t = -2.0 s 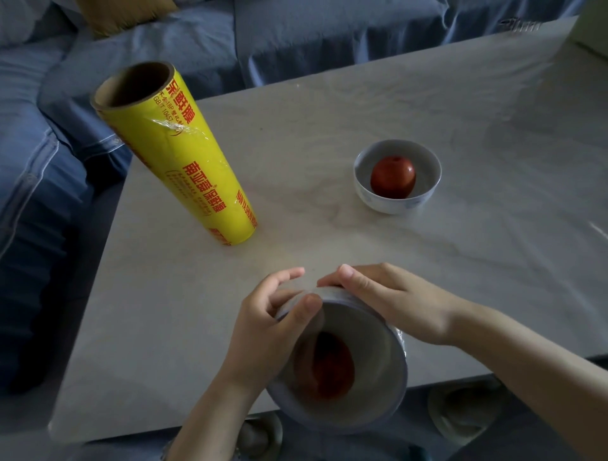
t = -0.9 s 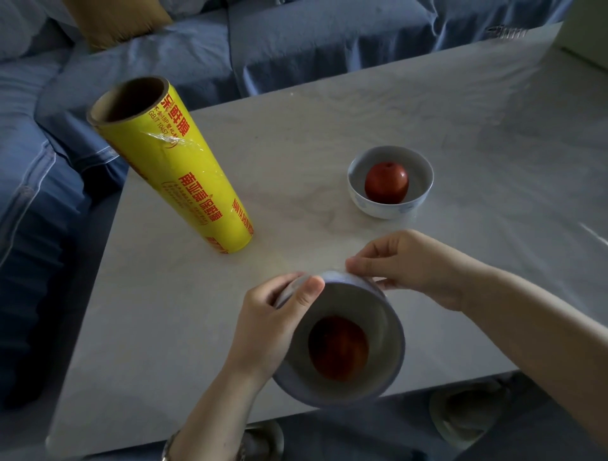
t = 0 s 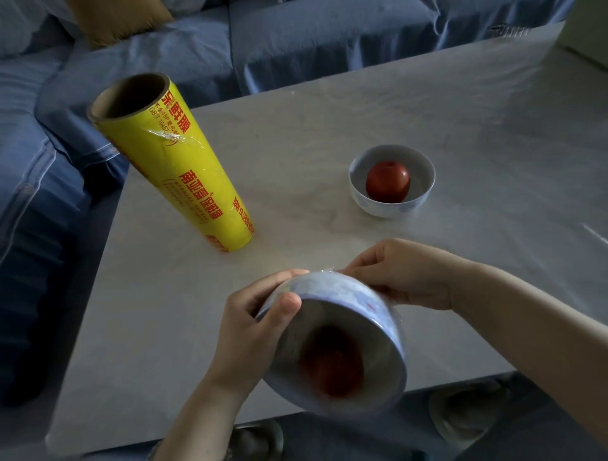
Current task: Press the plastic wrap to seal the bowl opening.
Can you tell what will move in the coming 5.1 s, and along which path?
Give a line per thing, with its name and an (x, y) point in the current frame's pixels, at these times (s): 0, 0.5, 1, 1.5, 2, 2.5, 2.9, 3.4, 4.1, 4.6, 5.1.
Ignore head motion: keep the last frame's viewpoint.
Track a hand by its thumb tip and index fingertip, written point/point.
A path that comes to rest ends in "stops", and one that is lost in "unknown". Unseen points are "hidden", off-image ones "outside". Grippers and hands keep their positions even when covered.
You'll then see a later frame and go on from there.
white bowl with a red-yellow fruit: (333, 342) (330, 335) (329, 324) (340, 344) (335, 352) (339, 358) (339, 358) (333, 346) (340, 319) (339, 341) (325, 366)
left hand: (300, 287)/(312, 275) (297, 284)/(303, 270) (282, 265)/(296, 296) (323, 268)/(336, 283) (318, 279)/(326, 297) (319, 294)/(330, 293) (313, 298)/(327, 284) (303, 288)/(314, 279) (284, 253)/(310, 262) (296, 276)/(321, 303) (301, 285)/(318, 304)
right hand: (332, 282)/(332, 295) (335, 283)/(313, 267) (359, 298)/(336, 289) (346, 297)/(345, 299) (336, 269)/(342, 290) (334, 257)/(339, 272) (340, 289)/(340, 298) (349, 290)/(323, 270) (381, 282)/(353, 266) (363, 273)/(353, 275) (359, 265)/(362, 283)

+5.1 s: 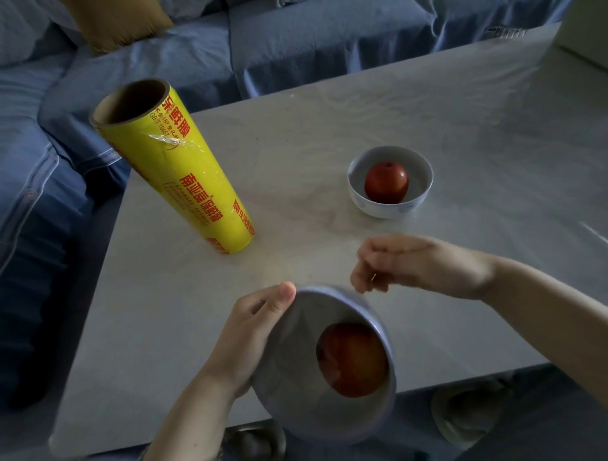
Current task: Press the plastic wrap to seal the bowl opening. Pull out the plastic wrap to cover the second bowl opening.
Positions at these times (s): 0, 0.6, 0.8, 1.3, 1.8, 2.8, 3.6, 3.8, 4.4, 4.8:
white bowl with a red-yellow fruit: (324, 364) (330, 368) (331, 373) (334, 377) (337, 366) (338, 328) (322, 322) (321, 317) (329, 265) (301, 191)
left hand: (300, 285)/(317, 304) (300, 294)/(320, 307) (306, 298)/(325, 309) (325, 307)/(333, 303) (311, 302)/(332, 295) (308, 260)/(318, 269) (276, 264)/(286, 290) (276, 255)/(284, 283) (270, 240)/(285, 252) (261, 277)/(268, 288)
right hand: (357, 265)/(360, 282) (353, 304)/(360, 313) (359, 309)/(366, 322) (348, 300)/(384, 324) (346, 272)/(362, 298) (384, 263)/(358, 257) (363, 303)/(331, 269) (384, 294)/(334, 292) (371, 276)/(355, 273) (325, 202)/(325, 201)

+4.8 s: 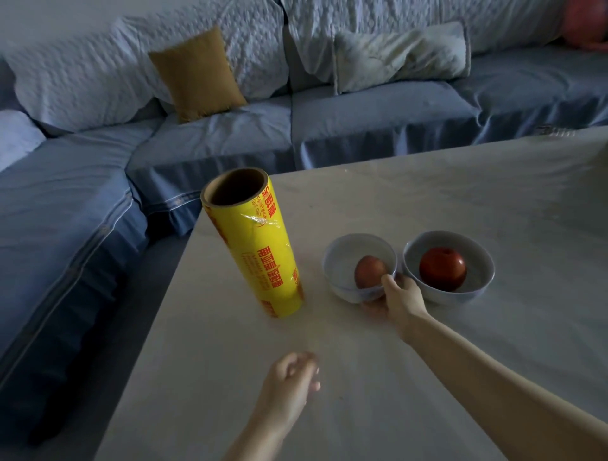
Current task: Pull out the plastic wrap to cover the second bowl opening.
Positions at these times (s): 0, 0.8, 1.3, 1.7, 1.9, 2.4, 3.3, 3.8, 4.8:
white bowl with a red tomato: (448, 267) (452, 274) (411, 370) (407, 376) stops
yellow roll of plastic wrap: (257, 245) (257, 245) (257, 245) (258, 243) (255, 253) (342, 322) (406, 344) (411, 360) (409, 355)
left hand: (317, 354)/(321, 366) (321, 365)/(329, 376) (301, 321)/(267, 303) (293, 251)/(237, 234) (292, 248)/(233, 230) (384, 299)/(330, 233) (434, 355)/(377, 247) (449, 380)/(373, 248) (428, 351)/(377, 234)
right hand: (379, 279)/(378, 276) (472, 299)/(465, 297) (447, 386)/(442, 368) (449, 384)/(449, 360) (460, 334)/(451, 319) (342, 251)/(370, 215) (444, 261)/(436, 271) (445, 261)/(429, 285) (422, 336)/(413, 335)

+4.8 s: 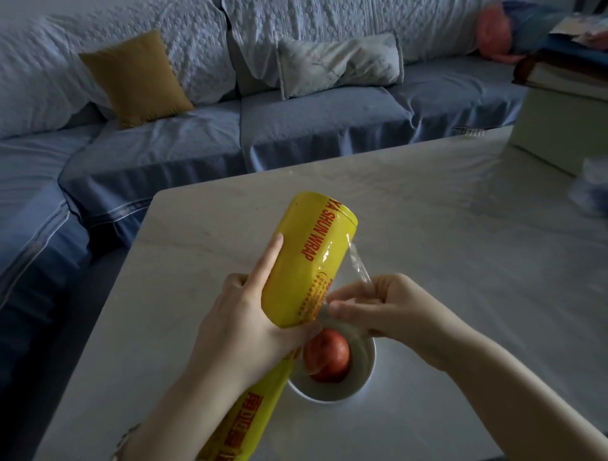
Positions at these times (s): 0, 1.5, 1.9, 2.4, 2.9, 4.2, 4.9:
yellow roll of plastic wrap: (280, 323) (280, 315) (272, 316) (264, 298) (288, 276) (404, 323) (287, 361)
left hand: (331, 326)/(275, 226) (292, 314)/(267, 256) (290, 316)/(263, 258) (281, 295)/(251, 248) (322, 303)/(271, 214) (420, 327)/(395, 269) (325, 358)/(257, 291)
right hand: (318, 312)/(317, 314) (328, 306)/(327, 329) (308, 363)/(318, 363) (311, 331)/(309, 346) (345, 340)/(342, 372) (428, 285)/(408, 293) (392, 318)/(396, 343)

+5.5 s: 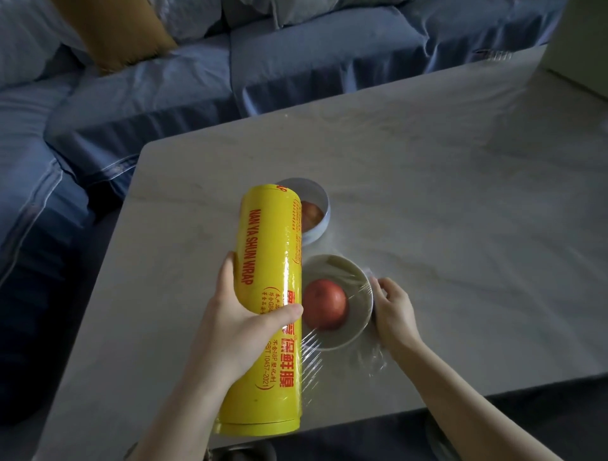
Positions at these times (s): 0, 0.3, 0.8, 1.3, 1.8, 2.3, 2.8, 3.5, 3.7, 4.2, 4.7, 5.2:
white bowl with a red tomato: (328, 302) (328, 302) (321, 305) (330, 317) (353, 313) (368, 312) (361, 316) stops
yellow roll of plastic wrap: (265, 309) (265, 310) (267, 309) (243, 348) (248, 343) (249, 356) (258, 357) (264, 359) (263, 354) stops
left hand: (302, 304)/(235, 247) (305, 300)/(238, 248) (285, 290)/(282, 285) (273, 324)/(228, 309) (275, 310)/(226, 300) (265, 317)/(213, 296) (267, 321)/(229, 303) (293, 283)/(227, 259) (288, 285)/(226, 261) (286, 286)/(226, 261) (285, 282)/(271, 241) (282, 281)/(278, 246)
right hand: (368, 274)/(369, 298) (382, 284)/(377, 294) (359, 278)/(344, 283) (376, 286)/(363, 300) (396, 284)/(383, 297) (403, 283)/(402, 303) (265, 270)/(271, 243) (286, 283)/(298, 273) (283, 281)/(305, 266) (297, 268)/(306, 268) (312, 250)/(285, 258) (323, 256)/(308, 269)

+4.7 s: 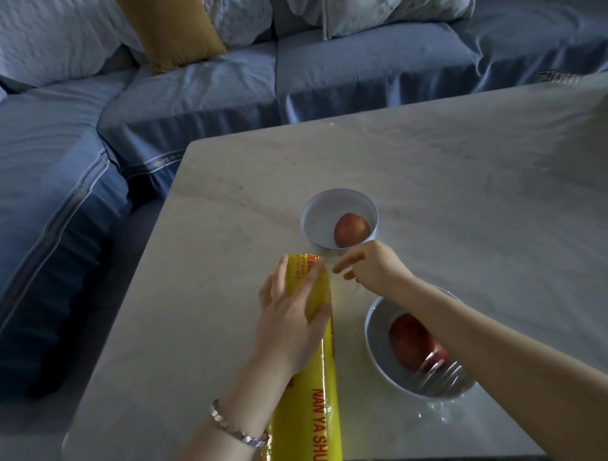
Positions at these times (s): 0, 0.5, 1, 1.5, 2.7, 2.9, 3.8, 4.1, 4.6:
yellow roll of plastic wrap: (304, 364) (301, 365) (300, 369) (297, 370) (297, 374) (294, 375) (293, 346) (293, 349) (287, 350)
left hand: (332, 295)/(322, 251) (328, 294)/(326, 256) (325, 296)/(284, 256) (319, 293)/(281, 254) (325, 309)/(274, 261) (319, 311)/(267, 270) (308, 286)/(258, 251) (308, 287)/(257, 254) (303, 286)/(251, 255)
right hand: (359, 264)/(332, 270) (372, 272)/(361, 286) (316, 334)/(330, 321) (319, 321)/(345, 328) (354, 251)/(348, 272) (376, 242)/(367, 239) (310, 343)/(339, 336) (322, 314)/(332, 330) (341, 266)/(328, 279)

